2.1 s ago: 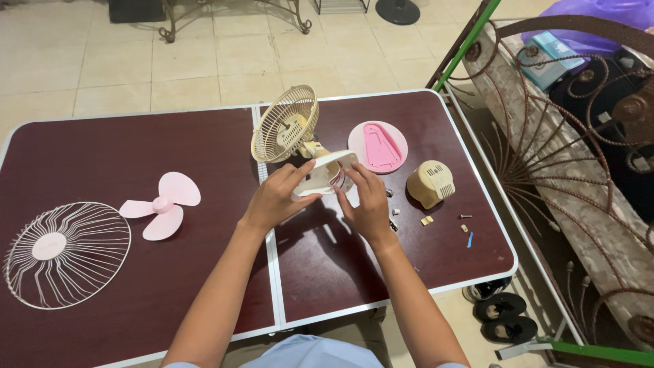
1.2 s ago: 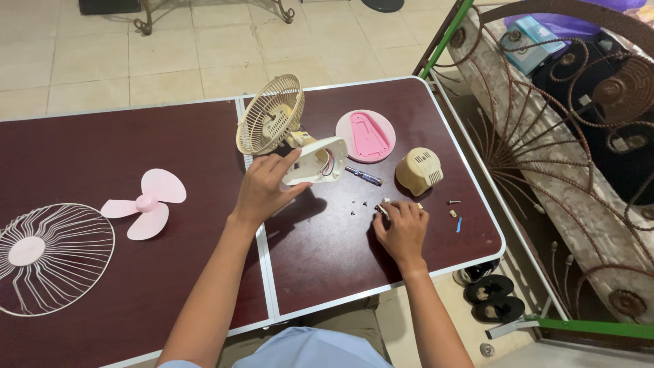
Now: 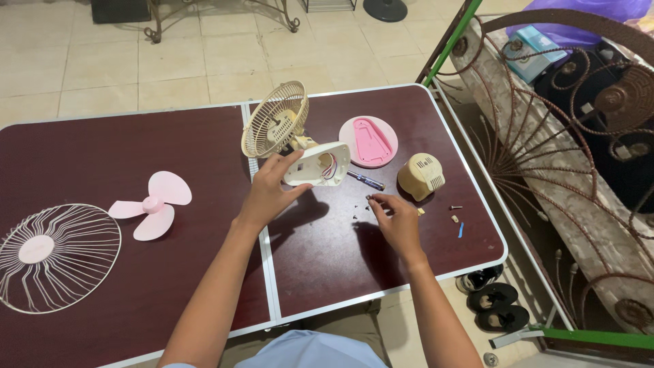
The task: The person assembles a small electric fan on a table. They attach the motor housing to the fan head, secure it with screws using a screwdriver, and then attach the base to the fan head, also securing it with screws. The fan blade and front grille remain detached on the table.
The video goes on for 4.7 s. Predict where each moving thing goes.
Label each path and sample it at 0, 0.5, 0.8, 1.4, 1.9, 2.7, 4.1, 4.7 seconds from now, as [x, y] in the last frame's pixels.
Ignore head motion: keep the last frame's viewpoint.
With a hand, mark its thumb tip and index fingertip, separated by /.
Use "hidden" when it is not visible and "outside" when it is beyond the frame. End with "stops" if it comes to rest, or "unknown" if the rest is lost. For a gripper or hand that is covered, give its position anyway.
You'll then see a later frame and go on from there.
small metal switch part: [372, 199] [329, 178] [309, 175] [300, 171] hidden hidden hidden hidden
left hand: [310, 187]/[302, 151] [306, 186]/[302, 150] [306, 187]/[302, 150] [304, 182]/[301, 150] [300, 177]/[302, 149] [298, 176]/[300, 148] [301, 185]/[303, 154] [302, 185]/[303, 154]
right hand: [372, 203]/[374, 196] [334, 183]/[330, 173] [318, 180]/[316, 170] [308, 176]/[306, 169] [308, 174]/[304, 170] [307, 178]/[304, 169] [304, 180]/[304, 175] [304, 180]/[305, 175]

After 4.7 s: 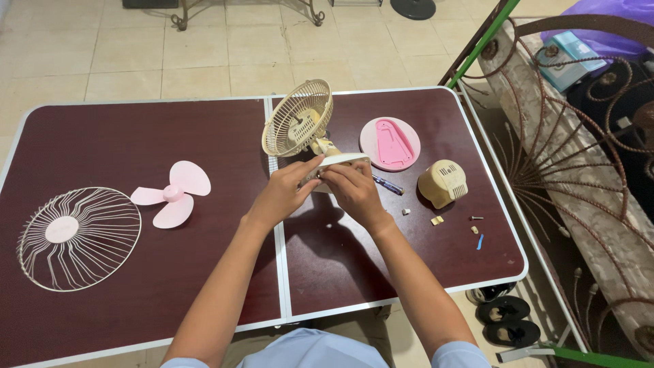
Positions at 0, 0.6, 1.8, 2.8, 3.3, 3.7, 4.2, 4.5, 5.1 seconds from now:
blue-handled screwdriver: [386, 184] [386, 184] [386, 184] [378, 180] [382, 174] [390, 177] [340, 184] [337, 185] [334, 186]
right hand: [323, 180]/[325, 175] [322, 179]/[323, 171] [331, 181]/[321, 168] [381, 185]/[384, 177] [389, 182]/[389, 173] [393, 187]/[395, 175] [352, 199]/[352, 187] [349, 199]/[348, 186] [346, 201]/[344, 191]

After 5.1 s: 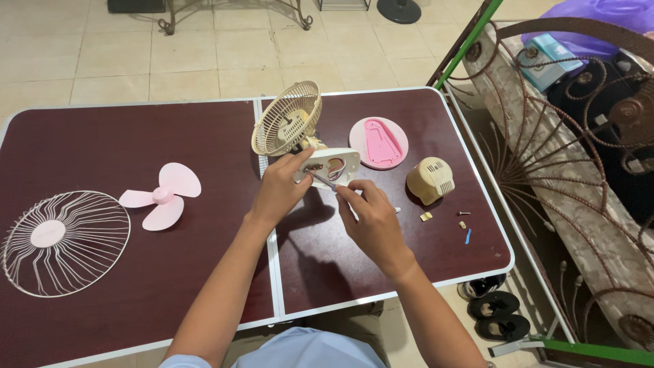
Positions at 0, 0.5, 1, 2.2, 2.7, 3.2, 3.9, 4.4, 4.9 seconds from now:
blue-handled screwdriver: [328, 184] [325, 184] [327, 186] [328, 179] [330, 180] [333, 179] [335, 181] [339, 183] [352, 179]
left hand: [311, 176]/[311, 146] [310, 175]/[311, 147] [307, 176]/[312, 146] [305, 176]/[312, 148] [305, 175]/[310, 146] [308, 177]/[312, 159] [309, 176]/[311, 163] stops
right hand: [340, 199]/[338, 189] [335, 197]/[337, 187] [338, 202]/[336, 189] [335, 191]/[336, 179] [341, 192]/[337, 173] [344, 192]/[343, 179] [346, 194]/[346, 179] [348, 195]/[350, 182] [358, 190]/[360, 179]

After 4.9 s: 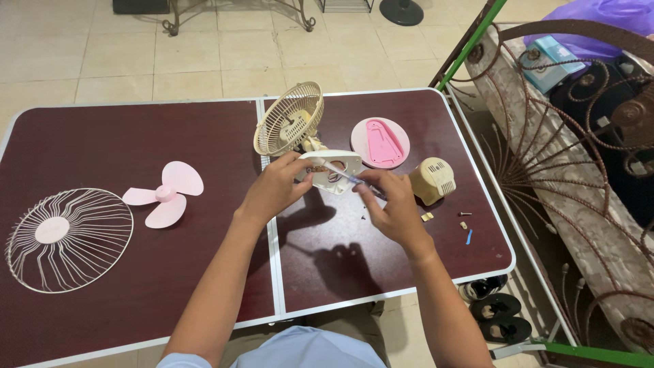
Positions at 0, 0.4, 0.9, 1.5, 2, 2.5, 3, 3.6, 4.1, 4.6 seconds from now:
blue-handled screwdriver: [353, 179] [339, 158] [328, 165] [331, 168] [331, 167] [333, 167] [333, 167] [325, 174] stops
right hand: [358, 190]/[360, 179] [348, 182]/[345, 159] [321, 176]/[320, 164] [324, 176]/[320, 163] [324, 175]/[320, 164] [323, 173]/[320, 164] [323, 172]/[321, 165] [319, 178]/[318, 166] stops

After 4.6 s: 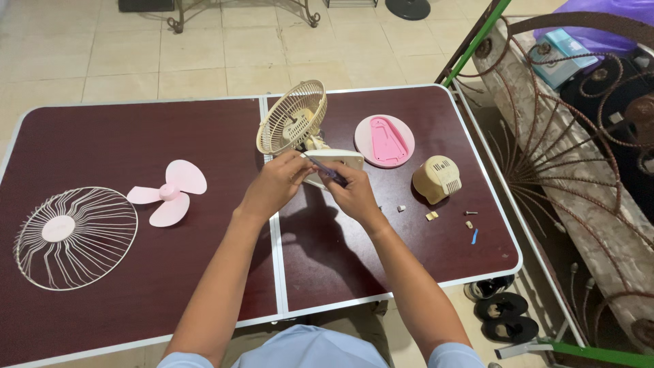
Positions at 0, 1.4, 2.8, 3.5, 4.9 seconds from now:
blue-handled screwdriver: [326, 170] [341, 181] [324, 166] [321, 165] [340, 186]
right hand: [322, 176]/[316, 166] [343, 191]/[343, 177] [317, 177]/[319, 168] [313, 170]/[314, 162] [343, 193]/[345, 182]

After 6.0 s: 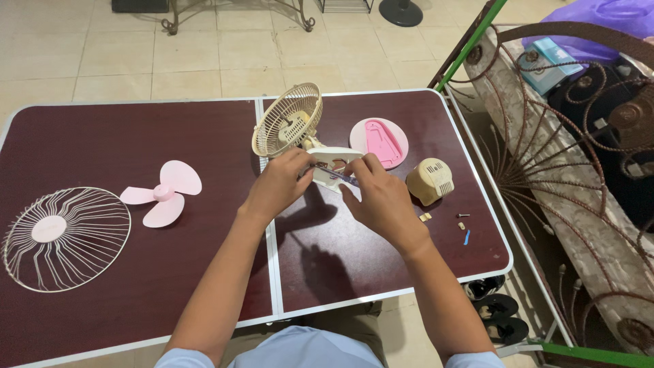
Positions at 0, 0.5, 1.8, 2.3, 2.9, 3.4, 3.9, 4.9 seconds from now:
left hand: [313, 173]/[312, 163] [313, 175]/[314, 164] [316, 170]/[316, 150] stops
right hand: [343, 190]/[351, 175] [337, 182]/[345, 175] [344, 182]/[356, 184] [343, 188]/[353, 181] [346, 186]/[349, 175] [337, 193]/[346, 174] [336, 184]/[360, 190] [349, 185]/[350, 175]

